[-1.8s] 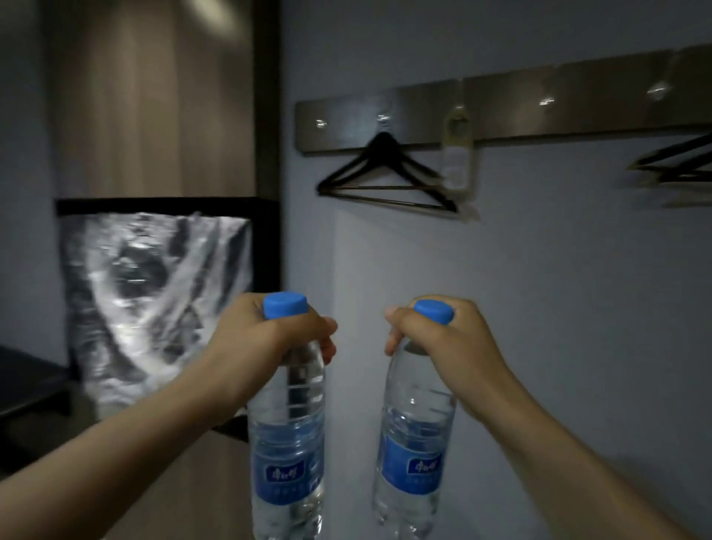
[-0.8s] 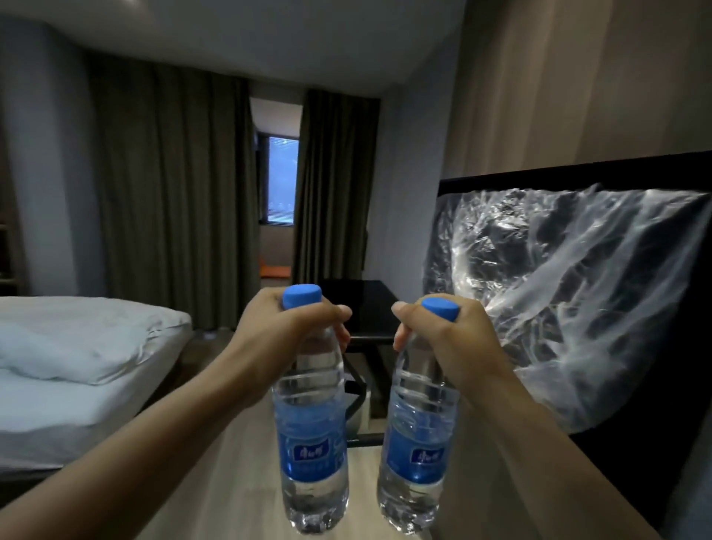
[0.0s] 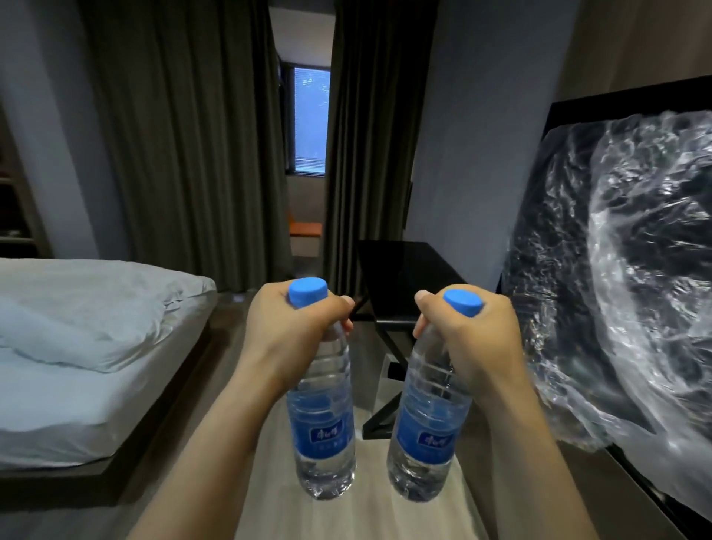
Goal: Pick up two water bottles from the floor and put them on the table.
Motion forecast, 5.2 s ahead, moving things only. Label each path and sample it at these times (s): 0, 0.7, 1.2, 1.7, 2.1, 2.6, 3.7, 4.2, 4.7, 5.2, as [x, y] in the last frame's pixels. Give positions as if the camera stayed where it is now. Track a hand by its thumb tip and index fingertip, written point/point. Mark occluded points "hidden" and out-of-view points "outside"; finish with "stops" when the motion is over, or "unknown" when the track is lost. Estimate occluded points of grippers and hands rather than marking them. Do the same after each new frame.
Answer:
blue-capped water bottle: [319, 399] [301, 274] [301, 243] [324, 226] [332, 215] [351, 214] [380, 228] [385, 244] [388, 257] [387, 262]
blue-capped water bottle: [433, 403] [353, 281] [340, 252] [355, 235] [359, 228] [371, 230] [388, 245] [390, 264] [392, 272] [393, 276]
left hand: [349, 297]/[346, 316] [316, 231]/[312, 238] [314, 214]/[311, 222] [337, 205]/[333, 210] [346, 201]/[342, 204] [366, 205]/[362, 209] [397, 228]/[394, 229] [400, 247]/[397, 244] [406, 259]/[403, 257] [407, 262]/[404, 264]
right hand: [421, 292]/[426, 326] [349, 229]/[352, 245] [338, 214]/[339, 226] [354, 205]/[355, 214] [361, 203]/[363, 212] [377, 209]/[377, 216] [403, 233]/[400, 233] [408, 252]/[405, 252] [411, 262]/[409, 261] [412, 266]/[410, 266]

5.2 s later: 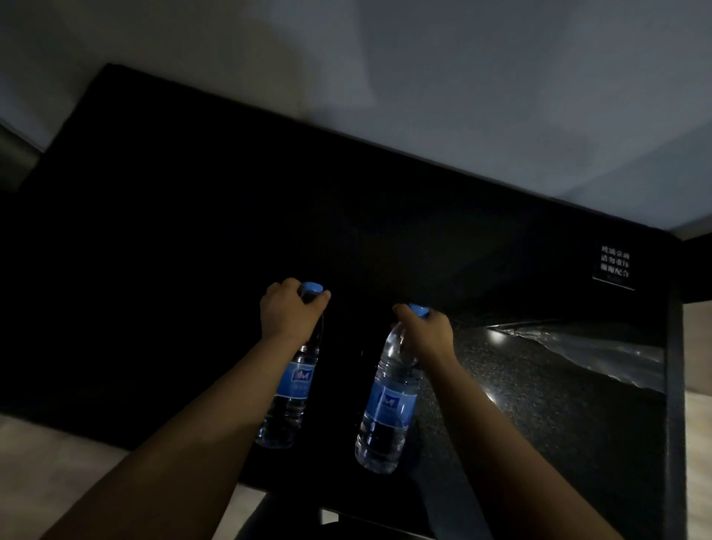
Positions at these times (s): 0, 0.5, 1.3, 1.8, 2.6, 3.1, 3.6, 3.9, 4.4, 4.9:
blue-capped water bottle: [294, 373] [292, 368] [285, 373] [259, 408] [259, 408] hidden hidden hidden hidden hidden
blue-capped water bottle: [393, 393] [369, 377] [362, 379] [362, 379] hidden hidden hidden hidden hidden hidden
left hand: [328, 291]/[303, 292] [314, 338]/[289, 326] [307, 339]/[283, 311] [358, 384]/[348, 343] outside outside outside outside outside outside
right hand: [397, 309]/[398, 320] [376, 299]/[383, 312] [380, 355]/[392, 341] [412, 503]/[424, 453] outside outside outside outside outside outside

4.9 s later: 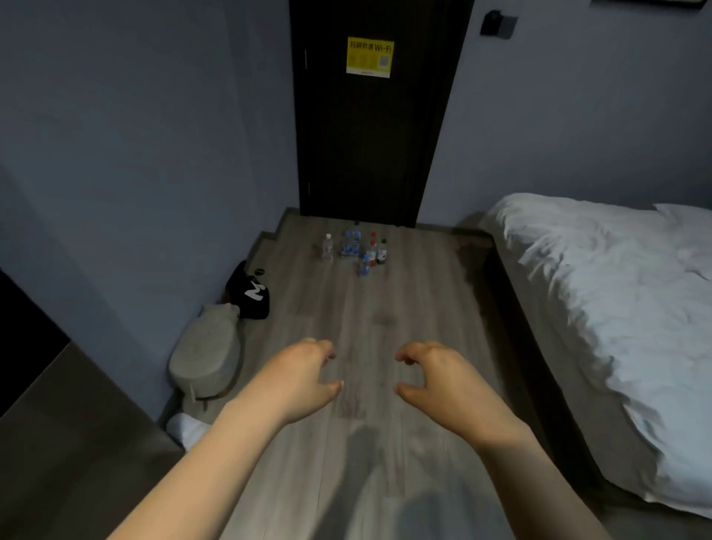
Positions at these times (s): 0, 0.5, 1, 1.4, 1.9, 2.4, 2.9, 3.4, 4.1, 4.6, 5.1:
left hand: [346, 377]/[337, 350] [362, 250]/[356, 241] [350, 193]/[345, 190] [347, 167]/[344, 166] [355, 148]/[350, 149] [340, 145]/[339, 146] [338, 163]/[337, 164] [337, 205]/[334, 203] [334, 240]/[328, 232] [334, 241]/[331, 236] [333, 238]/[331, 240]
right hand: [394, 382]/[391, 349] [394, 251]/[393, 239] [373, 196]/[373, 189] [366, 170]/[367, 166] [374, 150]/[373, 149] [359, 147]/[359, 147] [359, 161]/[359, 162] [358, 203]/[358, 200] [354, 235]/[355, 229] [354, 236]/[355, 233] [355, 236]/[355, 236]

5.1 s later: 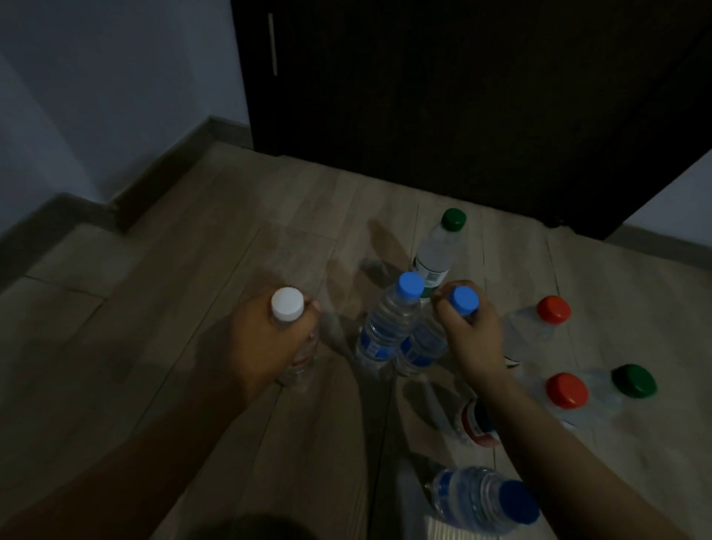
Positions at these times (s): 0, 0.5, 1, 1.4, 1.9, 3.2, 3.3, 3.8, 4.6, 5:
blue-capped water bottle: [433, 334] [484, 337] outside hidden hidden hidden hidden hidden hidden hidden
left hand: [316, 304]/[305, 303] [343, 273]/[328, 279] unknown
right hand: [438, 298]/[440, 299] [501, 263]/[494, 277] unknown

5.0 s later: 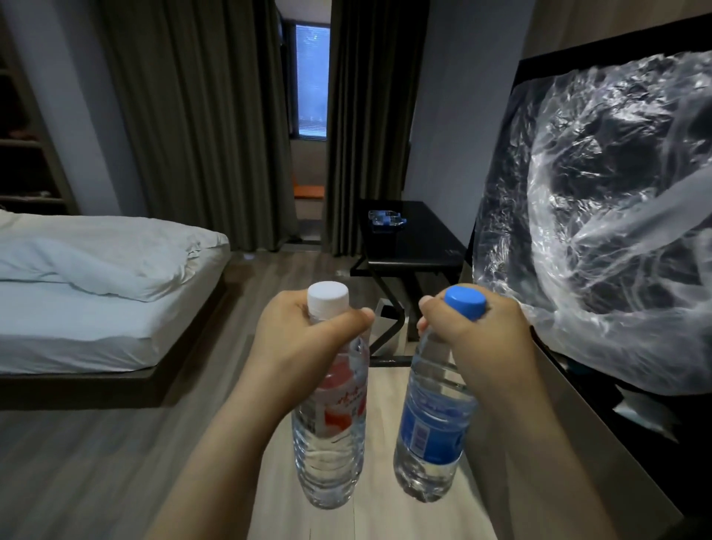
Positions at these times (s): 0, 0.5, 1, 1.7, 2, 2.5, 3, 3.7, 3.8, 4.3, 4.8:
white-capped water bottle with red label: [330, 403] [335, 274] [306, 222] [334, 196] [334, 190] [332, 182] [344, 177] [356, 176] [358, 176] [374, 182] [381, 186]
blue-capped water bottle: [439, 401] [396, 279] [349, 229] [367, 201] [365, 196] [355, 187] [366, 186] [370, 190] [371, 192] [385, 205] [389, 217]
left hand: [372, 306]/[352, 326] [351, 225]/[342, 239] [323, 191]/[314, 202] [345, 175]/[337, 183] [345, 172]/[338, 179] [343, 168]/[337, 173] [355, 168]/[349, 171] [369, 169]/[366, 171] [371, 171]/[368, 172] [387, 179]/[383, 178] [395, 185]/[391, 184]
right hand: [427, 296]/[433, 318] [388, 228]/[397, 241] [349, 197]/[355, 208] [367, 178]/[372, 185] [365, 175]/[370, 183] [358, 171]/[361, 178] [371, 173]/[371, 177] [381, 180]/[380, 184] [383, 183]/[382, 187] [398, 201]/[396, 200] [404, 213]/[402, 214]

